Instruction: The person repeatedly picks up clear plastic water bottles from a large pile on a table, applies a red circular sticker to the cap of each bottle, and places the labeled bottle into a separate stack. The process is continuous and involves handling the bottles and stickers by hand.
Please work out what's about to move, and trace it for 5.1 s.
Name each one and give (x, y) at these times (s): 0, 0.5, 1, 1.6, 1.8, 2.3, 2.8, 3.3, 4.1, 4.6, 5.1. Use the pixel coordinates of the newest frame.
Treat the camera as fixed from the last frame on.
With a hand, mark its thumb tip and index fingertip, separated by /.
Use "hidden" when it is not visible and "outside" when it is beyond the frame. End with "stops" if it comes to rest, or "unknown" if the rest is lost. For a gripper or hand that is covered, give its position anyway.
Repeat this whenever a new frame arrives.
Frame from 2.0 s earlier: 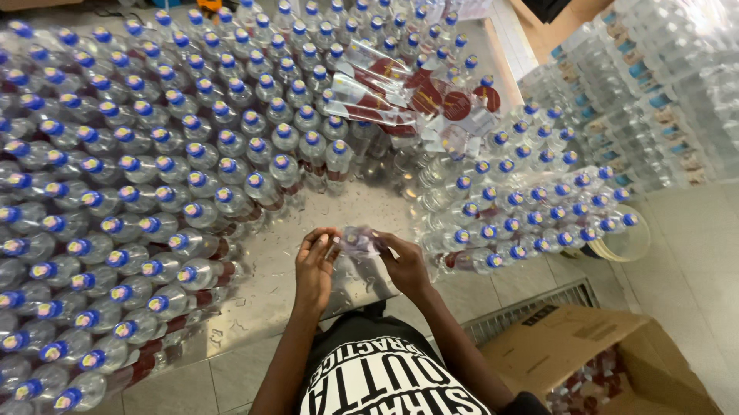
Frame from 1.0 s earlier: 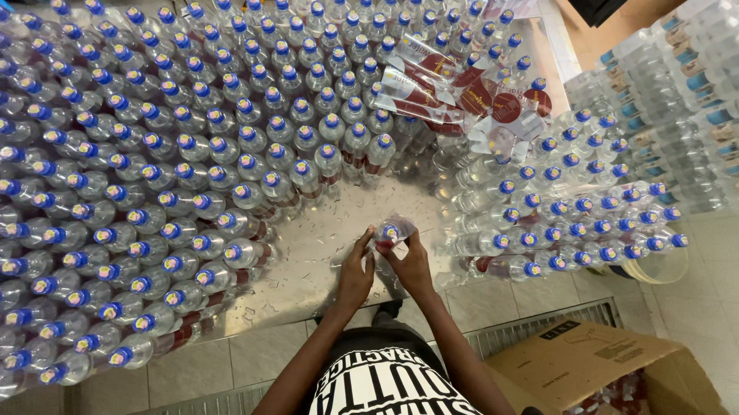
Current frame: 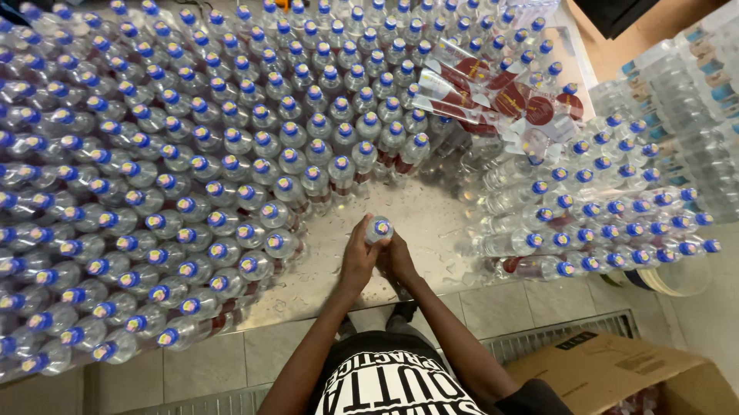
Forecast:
clear bottle with blue cap: (380, 234) (312, 227) (310, 215) (282, 246) stops
clear bottle with blue cap: (514, 243) (514, 243) (514, 243) (514, 243) (514, 243) (514, 243) (504, 245) (408, 250) (420, 245) (420, 245) (422, 250)
maroon and white label sleeve: (380, 247) (349, 236) (315, 225) (296, 249) stops
maroon and white label sleeve: hidden hidden hidden (559, 116) (569, 116) (414, 264) (361, 272) (389, 243) (432, 237) (436, 248) (436, 246)
left hand: (389, 240)/(371, 215) (328, 237)/(291, 218) (330, 227)/(291, 210) (375, 234)/(335, 215) (410, 237)/(387, 209) (408, 258)/(388, 228) (365, 269)/(352, 265) (397, 242)/(380, 241) (402, 255)/(397, 233) (393, 240)/(394, 232) (416, 266)/(408, 245)
right hand: (367, 249)/(374, 238) (307, 233)/(306, 211) (375, 224)/(365, 211) (530, 144)/(532, 138) (540, 146)/(538, 138) (422, 228)/(410, 212) (512, 234)/(525, 240) (402, 254)/(409, 238) (441, 244)/(442, 233) (438, 249)/(431, 239) (429, 251)/(426, 241)

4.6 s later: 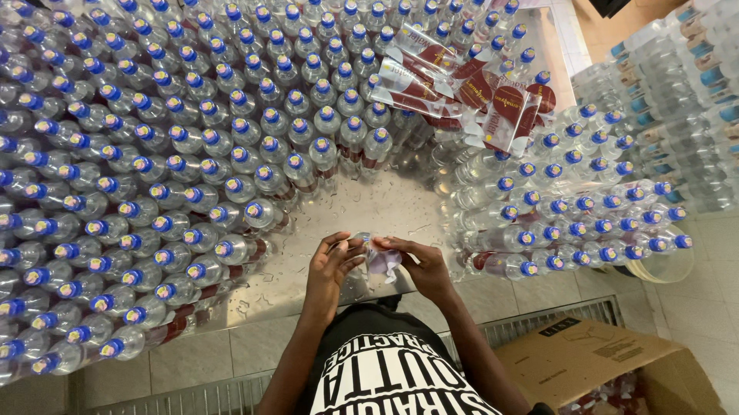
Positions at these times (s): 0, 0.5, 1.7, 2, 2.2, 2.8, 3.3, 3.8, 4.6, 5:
clear bottle with blue cap: (366, 250) (371, 255) (365, 253) (353, 247) (312, 225) (295, 208) (263, 213) stops
clear bottle with blue cap: (488, 218) (488, 218) (488, 218) (488, 218) (488, 218) (488, 218) (488, 218) (488, 218) (377, 248) (378, 252)
maroon and white label sleeve: (379, 256) (380, 253) (366, 265) hidden hidden hidden (308, 219) (308, 219) hidden hidden
maroon and white label sleeve: hidden hidden hidden hidden hidden (508, 105) (494, 127) (399, 249) (338, 244) (349, 243)
left hand: (343, 244)/(347, 234) (365, 271)/(358, 249) (376, 259)/(364, 233) (360, 250)/(351, 230) (323, 230)/(310, 210) (321, 216)/(309, 195) (374, 258)/(373, 243) (391, 251)/(370, 217) (359, 249)/(345, 244) (384, 258)/(361, 230)
right hand: (390, 253)/(381, 243) (384, 253)/(380, 243) (358, 263)/(364, 236) (347, 257)/(349, 230) (325, 252)/(322, 216) (489, 142)/(497, 122) (496, 148)/(501, 142) (439, 229)/(444, 215) (368, 256)/(381, 240) (393, 261)/(386, 238)

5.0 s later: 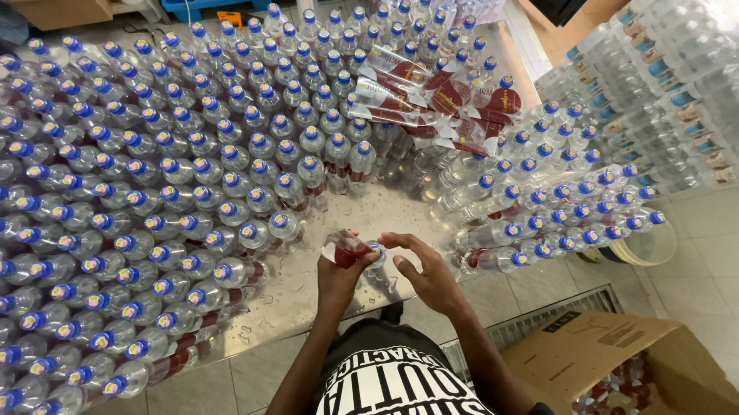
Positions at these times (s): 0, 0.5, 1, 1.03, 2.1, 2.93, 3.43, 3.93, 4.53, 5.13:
clear bottle with blue cap: (373, 255) (373, 255) (373, 255) (373, 255) (375, 256) (293, 306) (180, 350) (197, 325) stops
maroon and white label sleeve: (348, 249) (387, 262) (394, 261) (394, 261) (374, 266) (316, 302) (207, 342) hidden hidden hidden
pile of maroon and white label sleeves: (432, 100) (432, 100) (432, 100) (432, 100) (432, 100) (432, 100) (432, 100) (432, 100) (433, 91) (332, 66)
left hand: (382, 260)/(357, 236) (353, 260)/(351, 239) (365, 256)/(365, 244) (364, 256)/(363, 243) (355, 271)/(354, 248) (303, 314)/(285, 301) (182, 350)/(156, 357) (228, 315)/(193, 319) (293, 300)/(274, 297) (275, 308)/(257, 301)
right hand: (392, 259)/(382, 238) (400, 255)/(392, 245) (412, 264)/(394, 246) (412, 264)/(393, 244) (362, 270)/(376, 240) (331, 315)/(318, 278) (430, 182)/(422, 169) (467, 139)/(468, 131) (459, 115)/(438, 87) (350, 86)/(313, 68)

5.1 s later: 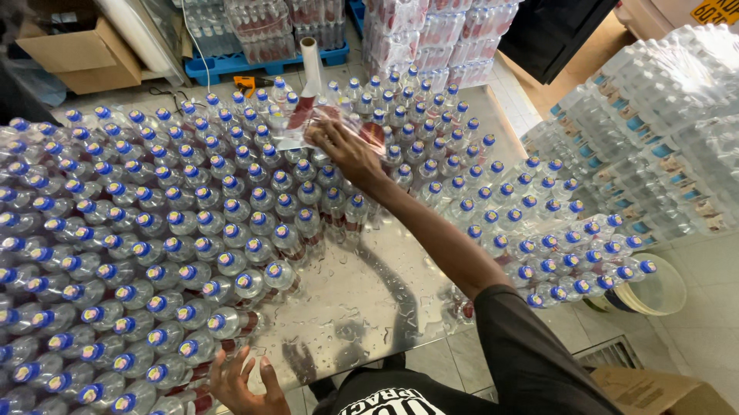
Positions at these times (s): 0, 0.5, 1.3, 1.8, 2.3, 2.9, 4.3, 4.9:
clear bottle with blue cap: hidden (462, 241) (462, 241) (458, 242) (378, 286) (369, 295) stops
maroon and white label sleeve: hidden (309, 169) (336, 273) (330, 293) (307, 299) (350, 299) (377, 291) (373, 305)
pile of maroon and white label sleeves: (327, 129) (310, 152) (314, 160) stops
left hand: (264, 358)/(246, 350) (246, 358)/(230, 352) (370, 317)/(320, 270) (344, 298)/(337, 291) (322, 311)/(309, 299) (369, 307)/(357, 307) (352, 302)/(352, 288) (358, 315)/(351, 290)
right hand: (344, 145)/(309, 131) (322, 183)/(304, 169) (338, 315)/(330, 281) (461, 228)/(470, 232) (372, 284)/(380, 275) (366, 323)/(367, 290) (390, 291)/(384, 284) (359, 304)/(379, 278)

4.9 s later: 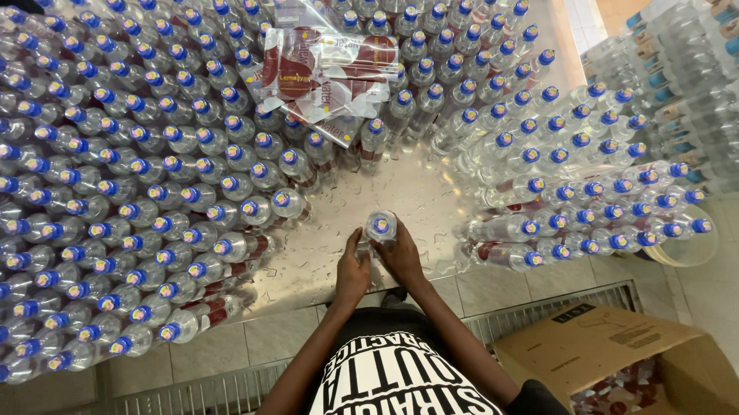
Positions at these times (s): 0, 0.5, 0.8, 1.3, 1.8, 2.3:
clear bottle with blue cap: (381, 231) (382, 231) (367, 244) (235, 305) (215, 302) (215, 302)
maroon and white label sleeve: (382, 242) (383, 243) (334, 264) (256, 297) (239, 294) (239, 294)
left hand: (366, 252)/(360, 226) (391, 234)/(379, 211) (377, 247)/(364, 227) (255, 321)/(218, 319) (258, 313)/(250, 317) (348, 230)/(348, 215)
right hand: (368, 240)/(391, 215) (368, 237)/(381, 223) (359, 251)/(363, 231) (254, 305)/(254, 285) (355, 143)/(345, 125) (356, 153)/(349, 149)

